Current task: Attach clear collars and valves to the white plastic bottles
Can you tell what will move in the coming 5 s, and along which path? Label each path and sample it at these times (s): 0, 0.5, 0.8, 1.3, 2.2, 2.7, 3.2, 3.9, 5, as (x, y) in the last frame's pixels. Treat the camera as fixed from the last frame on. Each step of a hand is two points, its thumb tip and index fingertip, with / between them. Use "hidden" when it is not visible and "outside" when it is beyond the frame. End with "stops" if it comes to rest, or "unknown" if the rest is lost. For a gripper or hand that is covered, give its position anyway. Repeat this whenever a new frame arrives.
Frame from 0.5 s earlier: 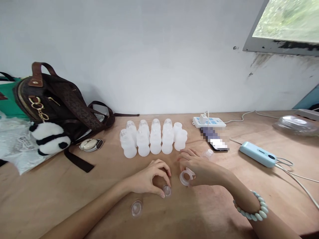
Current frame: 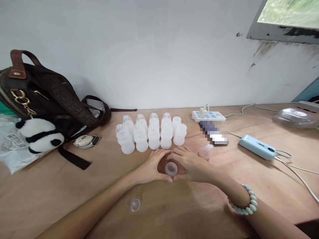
clear screw collar: (171, 169) (171, 169) (171, 169) (172, 167) (171, 167) (183, 141) (177, 150) (179, 152) (180, 153)
clear silicone nipple valve: (171, 169) (170, 168) (171, 168) (172, 165) (171, 165) (187, 139) (182, 148) (184, 150) (186, 151)
white plastic bottle: (180, 135) (180, 135) (180, 135) (180, 135) (161, 150) (158, 151) (160, 155) (163, 158) (164, 159)
left hand: (174, 185)/(174, 155) (176, 180)/(174, 167) (176, 180)/(174, 168) (175, 176)/(180, 163) (157, 159)/(156, 149) (151, 154)/(153, 147) (149, 152)/(155, 152) (155, 159)/(160, 154) (165, 165)/(161, 152)
right hand: (172, 175)/(170, 164) (171, 165)/(170, 169) (171, 160)/(169, 167) (178, 147)/(180, 149) (175, 152)/(176, 144) (183, 146)/(182, 139) (178, 154)/(173, 144) (182, 141)/(180, 148) (177, 154)/(180, 151)

